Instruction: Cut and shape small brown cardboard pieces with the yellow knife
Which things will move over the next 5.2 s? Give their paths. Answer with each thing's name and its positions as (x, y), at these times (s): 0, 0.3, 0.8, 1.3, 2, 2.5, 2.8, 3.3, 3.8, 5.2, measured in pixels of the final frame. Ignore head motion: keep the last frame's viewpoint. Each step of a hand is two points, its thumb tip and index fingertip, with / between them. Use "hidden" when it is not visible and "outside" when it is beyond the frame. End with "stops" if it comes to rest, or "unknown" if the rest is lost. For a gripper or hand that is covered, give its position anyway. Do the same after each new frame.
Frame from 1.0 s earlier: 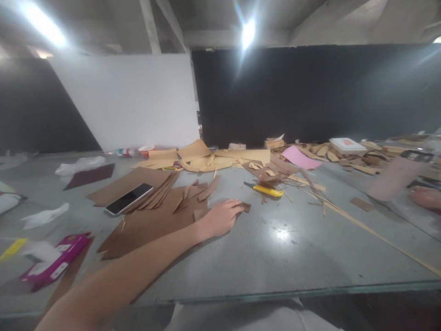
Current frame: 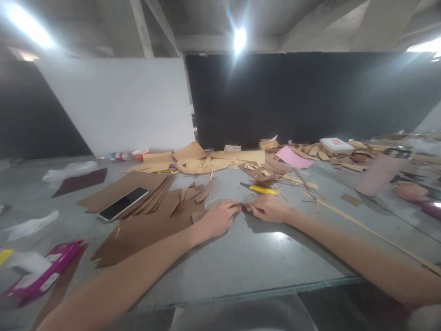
right hand: (250, 209)/(252, 216) (248, 207)/(257, 215) (248, 207)/(259, 216) (246, 208)/(255, 215) (248, 208)/(258, 215) (243, 208)/(244, 209) (243, 210)/(245, 207) (243, 206)/(245, 208) (246, 208)/(246, 210) (244, 202)/(248, 205)

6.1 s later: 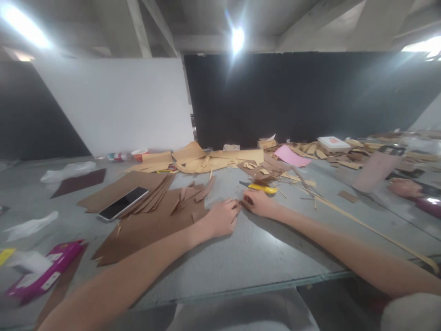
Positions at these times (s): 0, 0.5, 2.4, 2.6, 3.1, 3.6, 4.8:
right hand: (245, 201)/(247, 204) (249, 200)/(249, 202) (250, 206)/(246, 209) (249, 206)/(249, 211) (248, 210)/(249, 215) (247, 198)/(244, 201) (244, 204)/(246, 206)

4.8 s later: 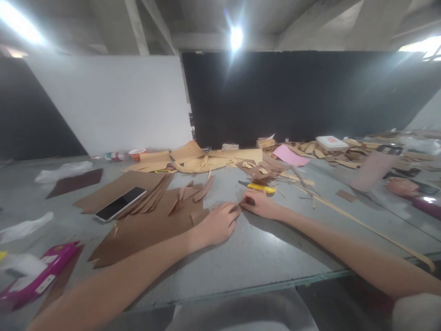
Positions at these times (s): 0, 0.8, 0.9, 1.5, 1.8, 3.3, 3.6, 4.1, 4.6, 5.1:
left hand: (233, 220)/(244, 215) (235, 220)/(247, 213) (235, 220)/(247, 213) (235, 220)/(245, 216) (235, 220)/(244, 218) (234, 205)/(234, 210) (234, 205)/(229, 215) stops
right hand: (243, 204)/(245, 206) (243, 205)/(245, 209) (244, 206)/(246, 211) (245, 210)/(247, 214) (247, 210)/(246, 214) (242, 203)/(245, 209) (240, 203)/(245, 210) (239, 207)/(246, 218) (238, 206)/(242, 217) (236, 207)/(240, 218)

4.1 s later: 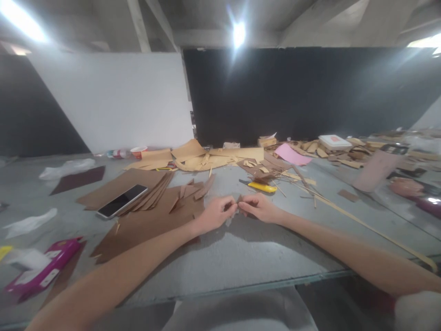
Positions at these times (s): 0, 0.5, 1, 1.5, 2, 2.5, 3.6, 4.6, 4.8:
small brown cardboard piece: (240, 201) (240, 200) (238, 199) (236, 198) (237, 196) (236, 196) (233, 196) (234, 200) (235, 201)
left hand: (238, 205)/(233, 214) (237, 204)/(233, 214) (235, 203)/(232, 214) (234, 200)/(228, 211) (236, 200)/(235, 210) (236, 199)/(233, 212) (232, 196)/(232, 196) (238, 202)/(237, 208) (238, 203)/(235, 211)
right hand: (240, 205)/(247, 216) (239, 204)/(242, 215) (237, 205)/(241, 216) (237, 204)/(243, 210) (240, 201)/(241, 194) (239, 201)/(239, 201) (243, 197)/(237, 200) (239, 203)/(242, 209) (239, 204)/(241, 211)

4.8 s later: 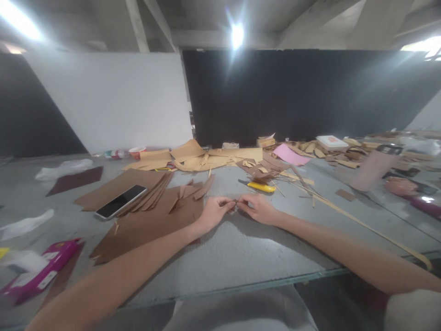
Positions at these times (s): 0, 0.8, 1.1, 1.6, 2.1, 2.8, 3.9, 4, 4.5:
small brown cardboard piece: (234, 201) (236, 202) (236, 202) (237, 205) (237, 204) (237, 202) (242, 190) stops
curved brown cardboard strip: (203, 189) (203, 189) (203, 189) (203, 189) (203, 189) (203, 189) (223, 196) (224, 196) (232, 198)
left hand: (237, 203)/(234, 211) (242, 209)/(236, 214) (240, 207)/(236, 216) (241, 209)/(237, 219) (242, 208)/(238, 218) (240, 205)/(237, 216) (225, 199)/(226, 194) (225, 200)/(228, 191) (230, 205)/(237, 191)
right hand: (238, 205)/(240, 211) (240, 199)/(243, 205) (240, 199)/(243, 206) (238, 206)/(242, 213) (239, 203)/(245, 215) (239, 201)/(240, 207) (244, 191)/(241, 192) stops

